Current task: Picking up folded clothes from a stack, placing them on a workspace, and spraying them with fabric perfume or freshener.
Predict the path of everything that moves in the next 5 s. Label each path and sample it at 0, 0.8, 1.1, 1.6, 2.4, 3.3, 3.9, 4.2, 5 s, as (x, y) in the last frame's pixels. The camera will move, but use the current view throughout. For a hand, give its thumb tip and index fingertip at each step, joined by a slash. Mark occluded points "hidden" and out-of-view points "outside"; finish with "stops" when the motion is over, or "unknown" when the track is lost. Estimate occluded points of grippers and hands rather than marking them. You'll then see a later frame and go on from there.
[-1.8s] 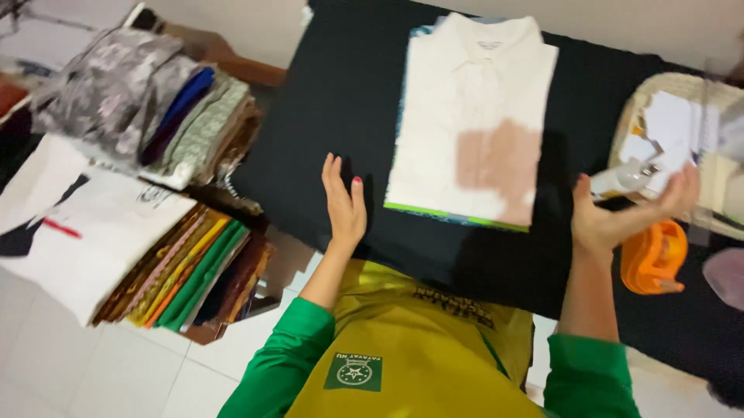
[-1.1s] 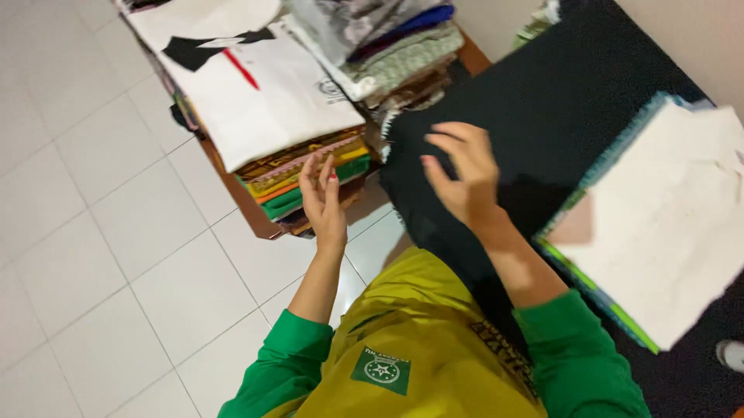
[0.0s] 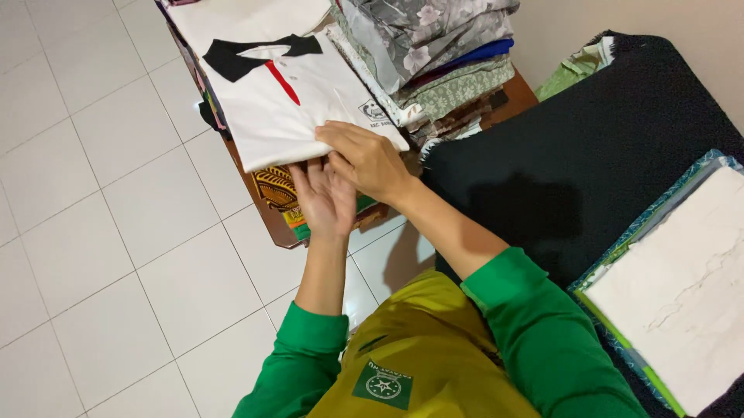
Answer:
white polo shirt with black collar: (305, 102) (310, 190) (302, 206) (484, 229) (694, 272) (702, 287) (714, 283) stops
left hand: (289, 163)/(318, 134) (310, 121)/(332, 107) (341, 129)/(363, 117) (476, 97)/(496, 94) (671, 191)/(681, 192) (637, 248)/(660, 202) (579, 247)/(589, 232) (664, 352)/(715, 323) (571, 222)/(570, 188)
right hand: (334, 150)/(320, 131) (344, 282)/(333, 262) (351, 318)/(348, 297) (514, 309)/(542, 273) (682, 342)/(719, 327) (675, 356)/(727, 354) outside outside outside

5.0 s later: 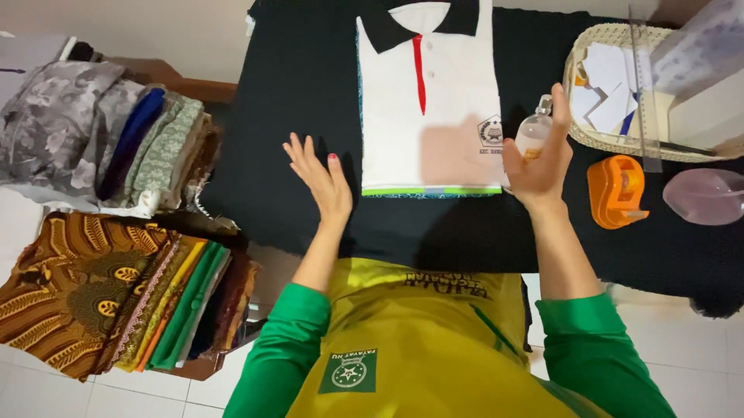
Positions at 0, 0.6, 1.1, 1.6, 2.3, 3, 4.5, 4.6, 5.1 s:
orange batik shirt with two leaf emblems: (76, 290) (76, 290) (76, 290) (76, 290) (76, 290) (76, 290) (76, 290) (76, 290) (102, 278)
small clear spray bottle: (534, 134) (477, 111) (491, 164) (494, 106) (510, 215) (549, 176) (572, 140) stops
left hand: (331, 155)/(308, 137) (328, 157)/(304, 140) (326, 157)/(303, 140) (326, 158)/(303, 142) (328, 161)/(306, 143) (326, 159)/(305, 141) (195, 269)/(174, 266) (183, 291)/(168, 284) (191, 306)/(160, 303)
right hand: (510, 141)/(558, 90) (460, 121)/(470, 73) (473, 172)/(487, 132) (478, 113)/(495, 70) (493, 212)/(513, 183) (524, 167)/(589, 139) (344, 203)/(339, 179) (285, 233)/(269, 216) (163, 280)/(130, 279)

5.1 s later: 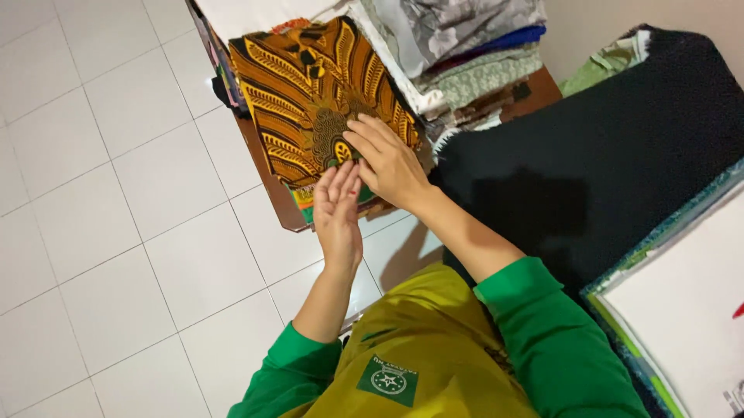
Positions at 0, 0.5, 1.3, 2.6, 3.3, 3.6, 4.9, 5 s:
orange batik shirt with two leaf emblems: (323, 102) (310, 95) (322, 189) (723, 276) (708, 282) (717, 288) (728, 282) (728, 282)
left hand: (351, 195)/(335, 165) (284, 126)/(298, 109) (341, 99)/(358, 87) (694, 202)/(714, 196) (671, 206)/(693, 198) (654, 248)/(671, 215) (579, 204)/(588, 181) (560, 197)/(563, 173)
right hand: (361, 159)/(348, 134) (338, 137)/(329, 120) (384, 299)/(385, 273) (702, 352)/(743, 333) (701, 357)/(743, 342) (670, 387)/(714, 377) outside outside

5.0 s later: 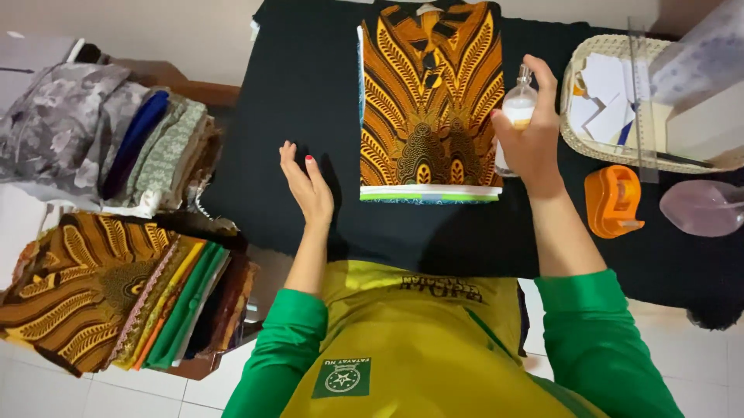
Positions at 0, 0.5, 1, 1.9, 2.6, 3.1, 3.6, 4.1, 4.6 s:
small clear spray bottle: (517, 111) (476, 97) (465, 167) (520, 155) (541, 155) (567, 142) (576, 145) stops
left hand: (309, 158)/(295, 144) (307, 161)/(291, 148) (307, 162)/(292, 149) (306, 163)/(292, 151) (308, 161)/(295, 149) (309, 163)/(295, 152) (299, 175)/(287, 163) (205, 264)/(188, 260) (171, 311)/(153, 303)
right hand: (500, 111)/(530, 60) (457, 97)/(472, 48) (448, 174)/(458, 131) (499, 154)/(525, 123) (516, 154)/(554, 121) (542, 131)/(601, 109) (534, 140)/(614, 115) (327, 202)/(327, 176) (164, 277)/(136, 270)

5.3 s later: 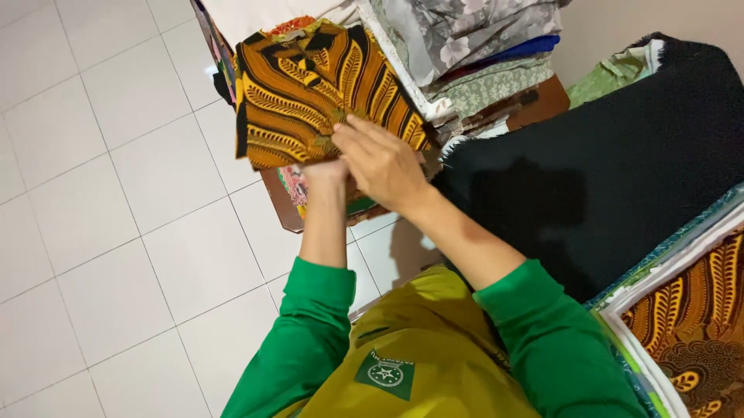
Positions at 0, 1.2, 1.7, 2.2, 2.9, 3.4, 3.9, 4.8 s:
orange batik shirt with yellow edges: (328, 99) (306, 155) (441, 187) (699, 277) (732, 308) (733, 308) (728, 308) (717, 296)
left hand: (301, 116)/(323, 95) (322, 120)/(350, 112) (446, 110)/(473, 118) (701, 169)/(717, 194) (667, 235)/(686, 234) (626, 255)/(622, 240) (610, 261)/(606, 262) (595, 255)/(587, 248)
right hand: (349, 154)/(340, 136) (349, 263)/(332, 246) (519, 290)/(591, 260) (673, 388)/(733, 386) (739, 392)/outside (723, 414)/(743, 406) (705, 405)/(702, 404) (683, 417)/outside

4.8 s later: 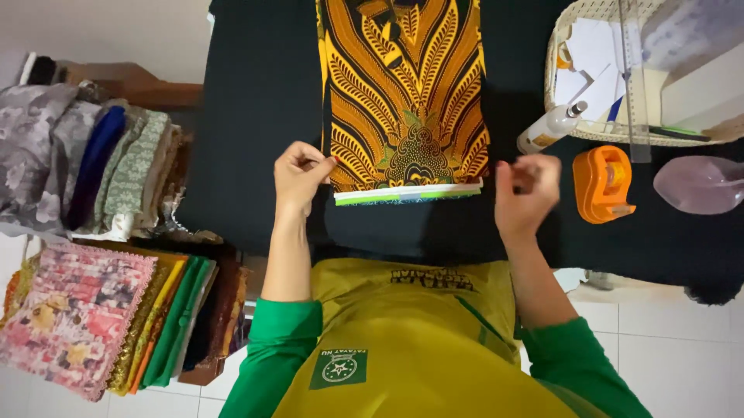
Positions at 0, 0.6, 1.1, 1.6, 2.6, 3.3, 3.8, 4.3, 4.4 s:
small clear spray bottle: (550, 128) (556, 129) (517, 146) (469, 112) (518, 128) (507, 194) (581, 146) (576, 136) (576, 138)
left hand: (332, 156)/(322, 159) (447, 145)/(444, 98) (410, 192)/(383, 138) (307, 157)/(277, 140) (302, 156)/(278, 143) (300, 160)/(277, 147) (299, 159)/(276, 145) (297, 165)/(278, 152) (295, 171)/(277, 158)
right hand: (498, 165)/(516, 161) (533, 128)/(585, 101) (495, 152)/(547, 109) (455, 114)/(474, 67) (501, 129)/(527, 86) (482, 198)/(500, 171) (557, 137)/(627, 109) (545, 129)/(601, 109) (543, 135)/(617, 111)

